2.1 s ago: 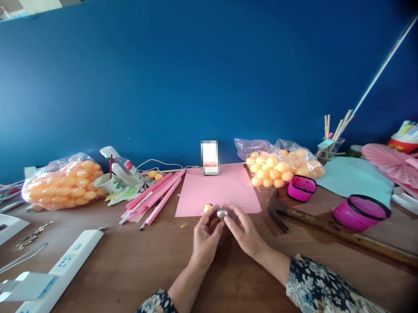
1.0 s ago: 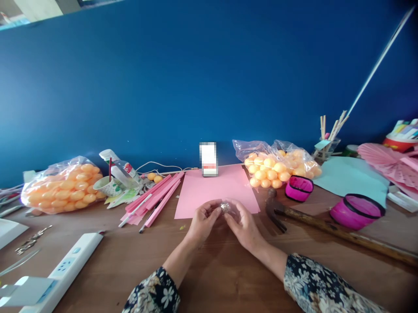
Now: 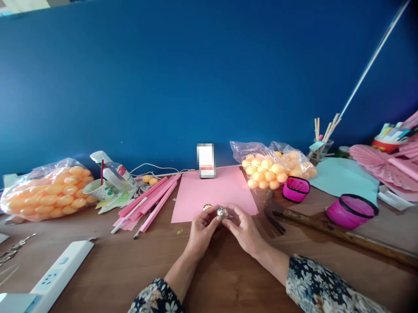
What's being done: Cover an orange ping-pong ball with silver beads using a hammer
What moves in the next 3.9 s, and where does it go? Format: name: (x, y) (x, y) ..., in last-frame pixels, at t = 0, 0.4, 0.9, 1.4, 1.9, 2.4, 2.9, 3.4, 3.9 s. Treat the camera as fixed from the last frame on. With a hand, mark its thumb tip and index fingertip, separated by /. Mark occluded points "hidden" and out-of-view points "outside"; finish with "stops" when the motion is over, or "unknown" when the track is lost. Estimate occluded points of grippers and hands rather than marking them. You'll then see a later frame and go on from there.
right hand: (224, 219)/(222, 207) (223, 222)/(221, 209) (222, 224)/(220, 210) (223, 223)/(220, 209) (222, 225)/(220, 212) (221, 224)/(221, 211) (222, 225)/(222, 210) (221, 226)/(222, 211) (225, 230)/(217, 212)

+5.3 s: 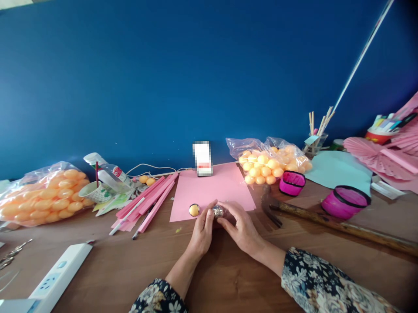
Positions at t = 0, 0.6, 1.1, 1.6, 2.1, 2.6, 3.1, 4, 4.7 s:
wooden-handled claw hammer: (330, 223) (330, 223) (330, 223) (330, 223) (329, 227) (315, 246) (272, 269) (271, 270) (268, 275)
left hand: (212, 211)/(216, 200) (219, 215)/(215, 199) (222, 218)/(217, 202) (222, 218)/(217, 201) (215, 213)/(216, 201) (218, 216)/(215, 202) (221, 219)/(218, 202) (225, 223)/(221, 203) (226, 224)/(223, 208)
right hand: (222, 219)/(219, 203) (229, 211)/(219, 207) (228, 212)/(221, 211) (239, 208)/(231, 202) (305, 215)/(287, 203) (287, 227)/(284, 226) (248, 228)/(248, 234) (244, 226)/(246, 233) (245, 233)/(248, 241)

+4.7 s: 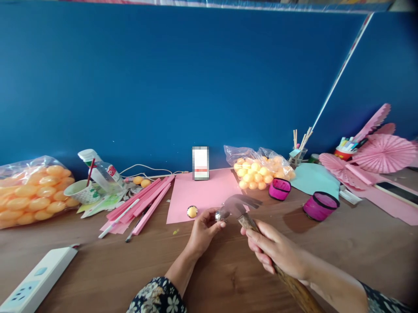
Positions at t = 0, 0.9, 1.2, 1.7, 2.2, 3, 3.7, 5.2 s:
wooden-handled claw hammer: (271, 255) (271, 251) (271, 250) (269, 250) (267, 247) (266, 251) (266, 250) (270, 251)
left hand: (225, 223)/(222, 209) (224, 222)/(220, 206) (223, 220)/(219, 207) (222, 218)/(219, 202) (222, 219)/(218, 206) (218, 216)/(217, 202) (222, 220)/(219, 205) (220, 218)/(220, 213)

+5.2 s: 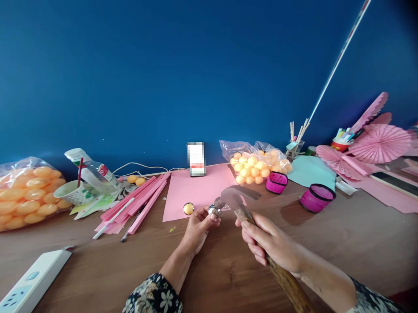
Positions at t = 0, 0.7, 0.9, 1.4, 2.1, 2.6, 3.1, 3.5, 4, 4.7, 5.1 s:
fully silver-studded ball: (214, 211) (213, 210) (212, 208) (210, 207) (209, 207) (209, 207) (202, 200) (148, 183) (172, 169) (180, 171) (180, 171)
wooden-handled claw hammer: (264, 249) (263, 250) (276, 246) (295, 229) (296, 225) (301, 227) (298, 221) stops
left hand: (216, 214)/(216, 209) (210, 207)/(219, 209) (208, 206)/(218, 209) (206, 205)/(215, 209) (206, 204)/(215, 209) (205, 205)/(214, 209) (199, 201)/(205, 200) (162, 181)/(156, 177) (179, 170)/(174, 166) (184, 178)/(181, 172) (193, 215)/(190, 200)
right hand: (242, 220)/(244, 230) (243, 222)/(241, 229) (251, 221)/(250, 228) (269, 214)/(272, 215) (273, 212)/(271, 207) (276, 211)/(271, 201) (219, 254)/(215, 246) (212, 250)/(207, 243) stops

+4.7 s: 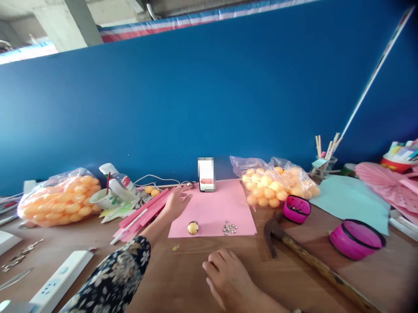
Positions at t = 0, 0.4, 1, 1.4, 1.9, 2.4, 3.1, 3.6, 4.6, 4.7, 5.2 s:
partly studded orange ping-pong ball: (193, 228) (193, 228) (208, 222) (223, 234) (223, 237) (213, 231) (215, 235) stops
wooden-handled claw hammer: (312, 261) (312, 261) (312, 261) (312, 261) (312, 261) (312, 261) (344, 288) (346, 265) (347, 260) stops
left hand: (191, 194)/(190, 187) (196, 236)/(195, 218) (210, 223)/(209, 216) (218, 238)/(220, 226) (217, 239)/(220, 227) (212, 233)/(213, 223) (214, 236)/(217, 228) (213, 237)/(216, 229) (212, 234)/(214, 224) stops
right hand: (210, 279)/(208, 271) (210, 281)/(208, 274) (225, 246)/(223, 241) (226, 240)/(226, 226) (227, 244)/(225, 229) (245, 222)/(240, 213) (273, 245)/(266, 225) (289, 248)/(275, 229) (238, 227)/(234, 229) (238, 227)/(235, 229) (240, 226)/(238, 227)

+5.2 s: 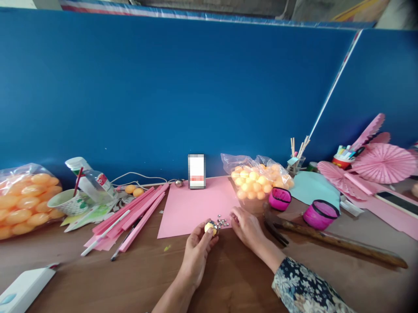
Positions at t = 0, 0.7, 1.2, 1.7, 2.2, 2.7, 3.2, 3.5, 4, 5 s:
left hand: (210, 228)/(210, 220) (211, 229)/(211, 220) (212, 228)/(212, 221) (212, 229)/(211, 219) (215, 231)/(210, 217) (218, 233)/(211, 219) stops
right hand: (234, 218)/(231, 219) (233, 217)/(231, 219) (234, 218)/(232, 219) (231, 216)/(229, 218) (221, 225)/(221, 227) (220, 227)/(219, 229) (218, 228)/(217, 231) stops

